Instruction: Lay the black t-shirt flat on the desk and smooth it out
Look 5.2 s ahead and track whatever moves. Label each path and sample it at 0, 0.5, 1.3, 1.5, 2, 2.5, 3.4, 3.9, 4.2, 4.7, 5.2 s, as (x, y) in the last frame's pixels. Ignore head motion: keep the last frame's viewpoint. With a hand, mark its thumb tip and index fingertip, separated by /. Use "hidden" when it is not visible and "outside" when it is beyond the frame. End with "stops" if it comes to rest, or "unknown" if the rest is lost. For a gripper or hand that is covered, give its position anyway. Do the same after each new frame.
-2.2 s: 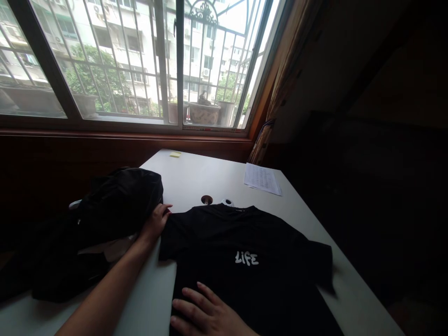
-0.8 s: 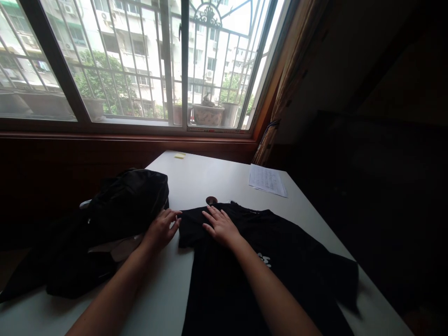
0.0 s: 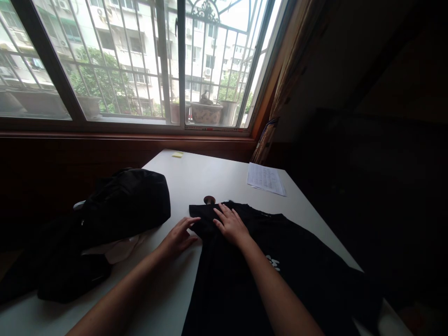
black t-shirt with white lettering: (267, 277) (267, 277) (268, 278) (268, 279) (262, 278) (262, 281) (242, 279) stops
left hand: (196, 236)/(201, 221) (196, 233)/(196, 221) (196, 231)/(191, 238) (194, 229)/(188, 238) (186, 239)/(188, 227) (186, 222)/(189, 213) (162, 215)/(167, 207) (191, 212)/(196, 211) (195, 207)/(195, 205) (188, 203)/(191, 204) (229, 224)/(236, 216)
right hand: (214, 221)/(215, 209) (215, 221)/(215, 209) (215, 222)/(215, 210) (215, 222)/(214, 211) (200, 281)/(197, 260) (205, 289)/(196, 265) (270, 255)/(264, 240) (281, 225)/(276, 225) (274, 223)/(272, 223) (275, 220)/(269, 216) (259, 219)/(256, 218)

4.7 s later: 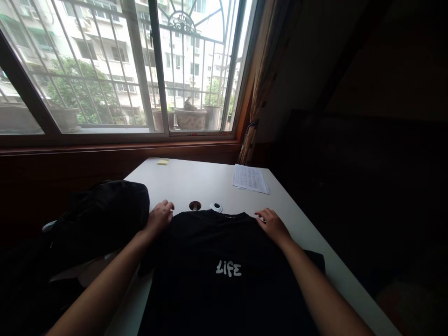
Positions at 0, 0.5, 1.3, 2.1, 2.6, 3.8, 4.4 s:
black t-shirt with white lettering: (227, 280) (228, 280) (227, 279) (226, 279) (226, 280) (222, 280) (218, 278)
left hand: (171, 212)/(175, 212) (214, 228)/(221, 219) unknown
right hand: (258, 219)/(253, 216) (243, 219)/(241, 219) (247, 215)/(243, 214) (255, 219)/(260, 222) (262, 218)/(268, 224) (301, 246)/(305, 257) (307, 244)/(308, 243)

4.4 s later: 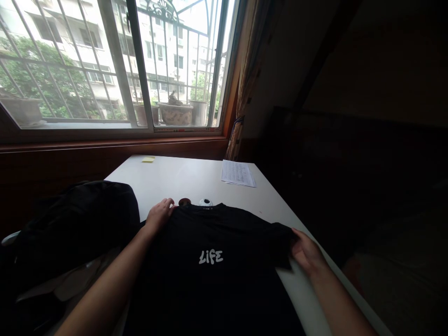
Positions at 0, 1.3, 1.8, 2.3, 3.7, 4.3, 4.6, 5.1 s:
left hand: (176, 206)/(174, 206) (227, 204)/(225, 204) (224, 203)/(223, 204) (229, 214)/(231, 212) (174, 228)/(174, 214) (179, 220)/(180, 208) (199, 222)/(197, 209) (200, 220)/(197, 206)
right hand: (290, 230)/(290, 229) (281, 256)/(279, 253) (289, 252)/(291, 243) (290, 260)/(286, 259) (250, 223)/(247, 216) (244, 213)/(239, 206) (219, 215)/(220, 205) (222, 213)/(224, 203)

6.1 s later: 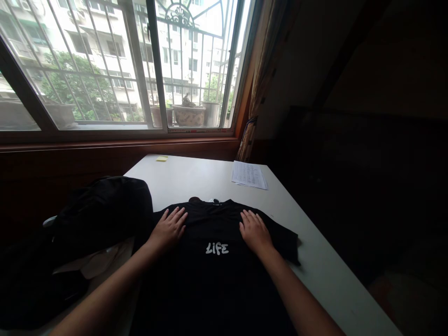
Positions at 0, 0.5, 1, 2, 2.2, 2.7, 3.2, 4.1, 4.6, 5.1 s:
black t-shirt with white lettering: (216, 266) (216, 265) (213, 254) (212, 248) (212, 247) (212, 250) (212, 254) (211, 267) (212, 269) (212, 272)
left hand: (186, 227)/(190, 215) (191, 222)/(187, 209) (190, 207)/(186, 197) (190, 196)/(186, 188) (190, 196)/(186, 188) (190, 206)/(191, 196) (149, 310)/(164, 285) unknown
right hand: (239, 224)/(239, 214) (227, 221)/(232, 212) (224, 208)/(230, 200) (224, 198)/(230, 191) (227, 201)/(230, 194) (260, 219)/(258, 208) (274, 291)/(272, 267) outside/(295, 335) unknown

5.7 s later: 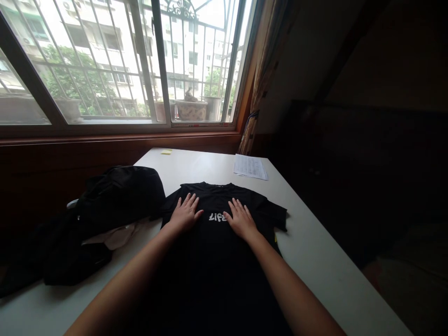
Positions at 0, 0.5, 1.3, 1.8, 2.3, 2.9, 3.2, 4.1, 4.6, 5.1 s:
black t-shirt with white lettering: (219, 246) (218, 247) (223, 259) (224, 260) (224, 257) (224, 255) stops
left hand: (203, 213)/(200, 200) (198, 215)/(194, 203) (201, 232)/(194, 216) (213, 228)/(204, 213) (206, 209)/(198, 198) (204, 205)/(196, 194) (204, 205)/(195, 195) (169, 215)/(169, 204) (162, 218)/(161, 207) (162, 219)/(162, 203)
right hand: (225, 214)/(230, 202) (236, 217)/(241, 206) (246, 234)/(250, 219) (237, 234)/(243, 218) (235, 209)/(242, 200) (238, 205)/(244, 197) (238, 206)/(244, 197) (240, 207)/(244, 198) stops

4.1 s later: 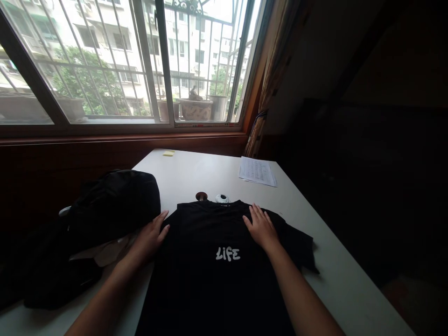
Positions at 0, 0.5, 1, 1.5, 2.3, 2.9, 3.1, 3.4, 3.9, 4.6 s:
left hand: (167, 226)/(168, 212) (158, 232)/(159, 217) (158, 232)/(159, 213) (154, 234)/(158, 231) (173, 228)/(176, 225) (155, 265)/(165, 253) (158, 272)/(164, 258) (159, 264)/(164, 260) (155, 267)/(162, 265) (155, 269)/(165, 263)
right hand: (245, 217)/(250, 207) (248, 218)/(248, 209) (249, 218)/(248, 209) (249, 218)/(247, 208) (249, 218)/(247, 209) (249, 218)/(246, 210) (242, 215)/(240, 208) (203, 216)/(203, 209) (190, 209)/(189, 201) (182, 212)/(185, 201)

